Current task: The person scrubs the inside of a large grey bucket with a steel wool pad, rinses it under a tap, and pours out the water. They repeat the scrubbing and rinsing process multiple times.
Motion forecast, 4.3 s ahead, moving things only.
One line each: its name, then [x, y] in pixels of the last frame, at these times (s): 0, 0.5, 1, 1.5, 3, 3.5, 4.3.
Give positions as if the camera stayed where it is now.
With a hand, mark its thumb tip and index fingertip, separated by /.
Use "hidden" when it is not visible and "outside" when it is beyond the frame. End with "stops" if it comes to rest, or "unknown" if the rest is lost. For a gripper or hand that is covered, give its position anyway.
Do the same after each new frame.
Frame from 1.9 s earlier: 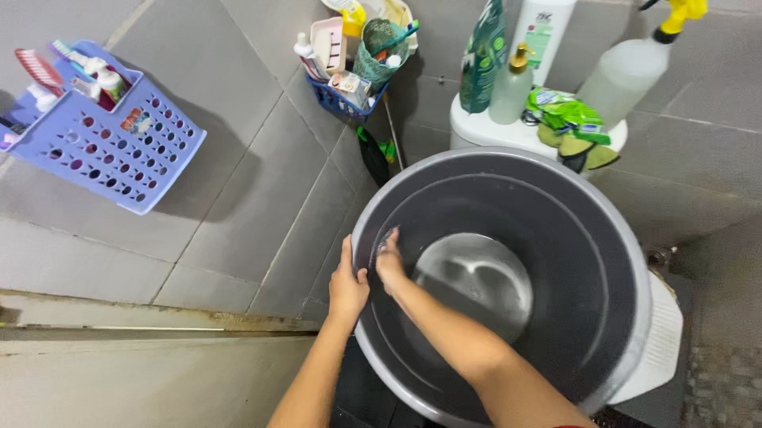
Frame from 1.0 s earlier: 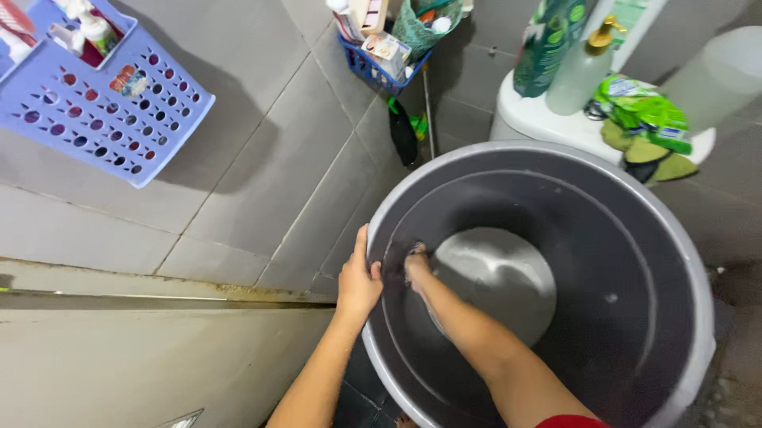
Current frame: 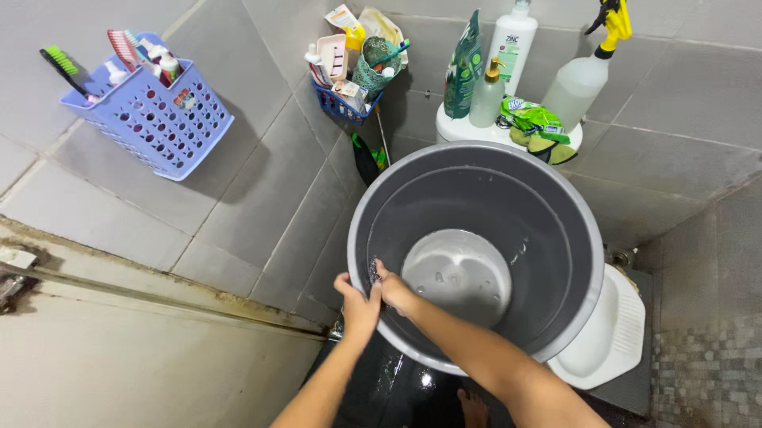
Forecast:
large grey bucket: [475, 258] [474, 261] [484, 265] [482, 260] [482, 266] [487, 270] [478, 264]
steel wool pad: [375, 272] [372, 273] [377, 259] [385, 242] [375, 283] [383, 249] [406, 251]
left hand: [378, 286]/[350, 273] [366, 285]/[344, 258] [370, 246]/[356, 217] [361, 242]/[350, 209] [368, 244]/[355, 213] [368, 246]/[353, 214] [352, 250]/[342, 218]
right hand: [378, 281]/[375, 261] [374, 281]/[374, 261] [376, 264]/[380, 246] [383, 254]/[391, 234] [379, 285]/[378, 262] [384, 252]/[390, 236] [400, 252]/[404, 250]

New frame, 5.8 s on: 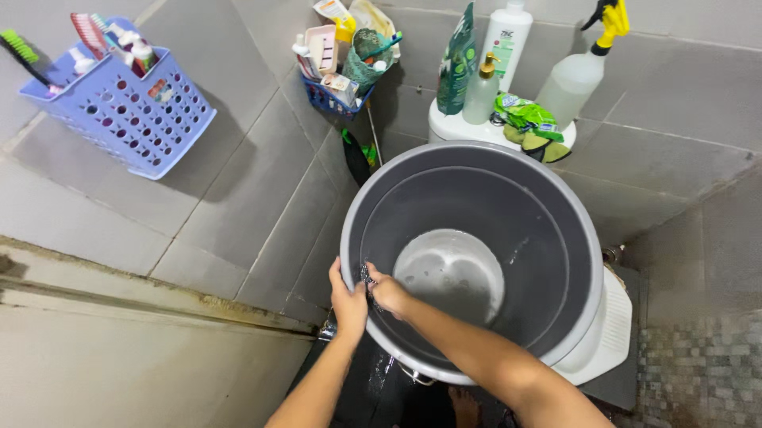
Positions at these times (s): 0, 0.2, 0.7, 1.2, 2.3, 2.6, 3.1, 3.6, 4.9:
large grey bucket: [472, 263] [475, 260] [477, 267] [464, 258] [470, 258] [477, 262] [470, 259] [457, 254] [470, 262]
steel wool pad: [367, 276] [367, 275] [368, 245] [393, 239] [362, 282] [368, 271] [381, 247] [384, 254] [369, 280]
left hand: [359, 283]/[337, 258] [354, 257]/[341, 228] [355, 248]/[342, 209] [339, 249]/[330, 210] [349, 242]/[336, 208] [354, 242]/[341, 209] [342, 247]/[332, 211] [332, 252]/[322, 214] [369, 288]/[336, 261]
right hand: [368, 282]/[366, 260] [369, 277]/[368, 256] [368, 257]/[376, 236] [387, 238]/[394, 231] [364, 285]/[364, 263] [368, 271]/[368, 252] [379, 246]/[383, 243] [382, 256]/[384, 250] [370, 289]/[369, 268]

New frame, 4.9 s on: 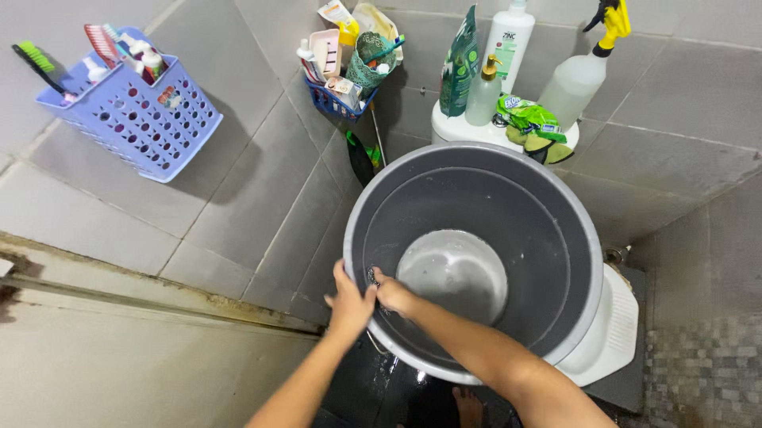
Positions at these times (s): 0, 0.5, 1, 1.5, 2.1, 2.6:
large grey bucket: [473, 263] [479, 269] [473, 267] [469, 247] [471, 263] [476, 266]
steel wool pad: [374, 279] [378, 277] [370, 243] [403, 227] [393, 246] [371, 260]
left hand: [373, 287]/[341, 261] [367, 291]/[342, 258] [360, 234]/[350, 200] [353, 229]/[347, 194] [354, 236]/[348, 200] [363, 230]/[354, 198]
right hand: [375, 288]/[374, 268] [377, 282]/[380, 260] [368, 257]/[375, 235] [399, 230]/[402, 228] [393, 237]/[389, 234] [373, 266]/[377, 246]

